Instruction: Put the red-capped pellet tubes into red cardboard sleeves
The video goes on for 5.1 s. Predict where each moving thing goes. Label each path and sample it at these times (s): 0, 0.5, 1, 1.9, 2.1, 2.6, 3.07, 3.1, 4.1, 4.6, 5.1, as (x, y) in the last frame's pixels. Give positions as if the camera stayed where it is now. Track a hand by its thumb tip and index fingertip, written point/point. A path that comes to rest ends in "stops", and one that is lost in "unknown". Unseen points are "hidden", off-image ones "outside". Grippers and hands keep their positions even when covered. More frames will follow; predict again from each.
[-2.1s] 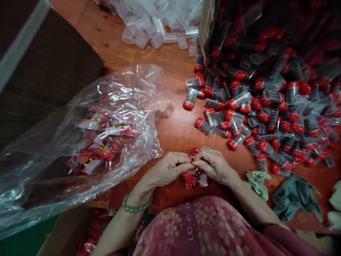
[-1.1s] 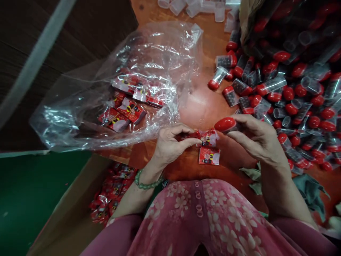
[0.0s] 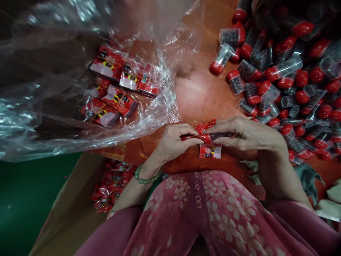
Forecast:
red printed sleeve: (195, 138) (197, 135) (209, 132) (208, 121) (203, 116) (207, 113) (212, 119) (215, 120) (212, 118) (176, 156) hidden
red-capped pellet tube: (216, 137) (212, 134) (222, 135) (221, 131) (219, 132) (223, 129) (227, 136) (225, 136) (219, 125) (174, 154) hidden
left hand: (205, 141)/(201, 140) (203, 139)/(206, 141) (207, 140)/(203, 129) (224, 132)/(215, 126) (222, 127)/(211, 122) (223, 128)/(216, 114) (236, 136)/(227, 132) (236, 136)/(227, 132) (222, 125)/(224, 128) (182, 163)/(188, 159) unknown
right hand: (213, 142)/(204, 144) (211, 140)/(200, 133) (228, 135)/(219, 126) (225, 138)/(220, 118) (220, 138)/(219, 120) (220, 138)/(222, 124) (223, 145)/(224, 133) (222, 146)/(224, 134) (216, 138)/(220, 130) (206, 168)/(210, 152) (213, 130)/(215, 122)

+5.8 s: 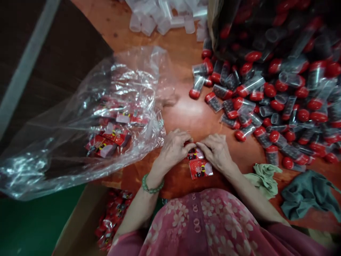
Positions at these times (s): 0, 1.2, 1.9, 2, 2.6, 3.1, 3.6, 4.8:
red printed sleeve: (195, 153) (184, 147) (185, 149) (185, 149) (186, 150) (187, 152) (184, 149) (185, 147)
left hand: (195, 143)/(191, 146) (187, 135)/(185, 146) (189, 137)/(190, 143) (189, 137)/(190, 143) (189, 139)/(190, 145) (190, 139)/(190, 144) (184, 136)/(187, 143) (184, 136)/(189, 140)
right hand: (196, 144)/(198, 145) (191, 115)/(195, 122) (193, 103)/(196, 99) (192, 86)/(199, 85) (200, 67)/(210, 49) (213, 89)/(216, 75) (214, 78)/(212, 75) (264, 46)/(237, 75)

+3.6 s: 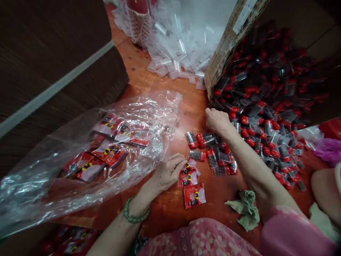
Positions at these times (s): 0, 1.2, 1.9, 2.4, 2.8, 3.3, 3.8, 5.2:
red printed sleeve: (186, 174) (189, 171) (202, 191) (204, 189) (205, 189) (207, 190) (205, 190) (202, 192)
red-capped pellet tube: hidden (235, 134) (234, 184) (233, 188) (228, 184) (227, 185) (225, 186) (219, 185)
left hand: (186, 162)/(186, 169) (189, 162)/(191, 166) (203, 198)/(201, 195) (206, 193)/(200, 185) (209, 196)/(204, 188) (210, 195)/(207, 191) (208, 195)/(207, 191) (203, 192)/(203, 193)
right hand: (210, 118)/(207, 115) (246, 113)/(230, 122) (239, 181)/(231, 167) (238, 189)/(239, 174) (233, 184)/(233, 171) (230, 188)/(225, 176) (226, 190)/(219, 177) (222, 187)/(213, 175)

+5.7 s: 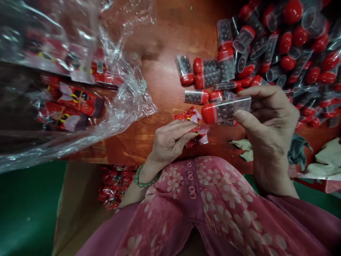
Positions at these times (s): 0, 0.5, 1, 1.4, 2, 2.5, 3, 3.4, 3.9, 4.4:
red printed sleeve: (196, 132) (195, 133) (196, 144) (200, 146) (195, 143) (187, 144) (180, 137) (157, 127) (152, 117) (151, 108)
red-capped pellet tube: (226, 111) (214, 126) (206, 130) (209, 129) (209, 138) (203, 140) (198, 134) (186, 125) (179, 122) (176, 119)
left hand: (197, 134)/(202, 129) (195, 133)/(199, 132) (202, 145)/(206, 143) (210, 142)/(210, 145) (207, 148)/(208, 148) (202, 150)/(197, 130) (194, 143)/(186, 113) (177, 130)/(174, 116) (173, 121)/(176, 111) (167, 115)/(172, 112)
right hand: (230, 111)/(237, 95) (218, 127)/(220, 115) (208, 128)/(202, 117) (208, 127)/(202, 119) (212, 140)/(208, 135) (204, 138)/(209, 133) (203, 137)/(208, 130) (189, 128)/(192, 121) (180, 129)/(178, 129) (176, 129)/(176, 124)

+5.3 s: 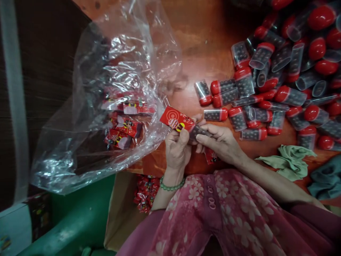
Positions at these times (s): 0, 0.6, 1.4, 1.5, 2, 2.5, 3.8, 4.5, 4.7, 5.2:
red printed sleeve: (177, 121) (176, 124) (176, 123) (177, 123) (174, 127) (171, 131) (168, 125) (171, 147) (168, 148) (165, 144)
red-capped pellet tube: (195, 132) (193, 133) (193, 133) (193, 132) (189, 134) (187, 136) (183, 134) (188, 148) (187, 150) (185, 151)
left hand: (188, 130)/(196, 125) (185, 132)/(186, 124) (187, 129)/(192, 123) (187, 130)/(194, 123) (187, 134)/(187, 130) (187, 138)/(189, 131) (174, 133)/(183, 127) (194, 149)/(189, 141) (185, 158)/(188, 144) (184, 155)/(186, 144)
right hand: (196, 138)/(194, 139) (194, 142)/(191, 137) (194, 140)/(193, 141) (194, 141)/(194, 144) (191, 143)/(192, 140) (189, 145)/(193, 145) (187, 139)/(188, 146) (191, 155)/(184, 146) (190, 157)/(185, 152) (191, 159)/(189, 158)

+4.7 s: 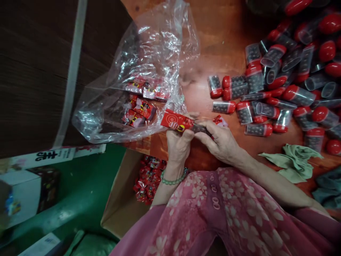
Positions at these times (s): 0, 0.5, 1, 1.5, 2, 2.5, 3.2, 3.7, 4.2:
red printed sleeve: (177, 122) (175, 118) (176, 114) (177, 110) (177, 114) (182, 113) (186, 122) (177, 141) (140, 184)
red-capped pellet tube: (193, 127) (191, 127) (191, 124) (191, 120) (189, 120) (190, 117) (188, 123) (176, 141) (141, 181)
red printed sleeve: (219, 122) (219, 122) (219, 122) (219, 122) (219, 122) (219, 122) (219, 122) (219, 122) (213, 125)
left hand: (191, 126)/(195, 122) (191, 126)/(193, 122) (189, 119)/(196, 117) (188, 114)/(194, 114) (182, 115)/(188, 111) (185, 114)/(192, 112) (191, 122)/(195, 118) (181, 142)/(189, 136) (151, 182)/(143, 175)
right hand: (195, 134)/(191, 131) (195, 136)/(194, 136) (194, 132)/(194, 137) (195, 127)/(196, 133) (193, 127)/(192, 130) (191, 126)/(191, 120) (191, 135)/(192, 128) (181, 152)/(186, 153) (214, 132)/(211, 130)

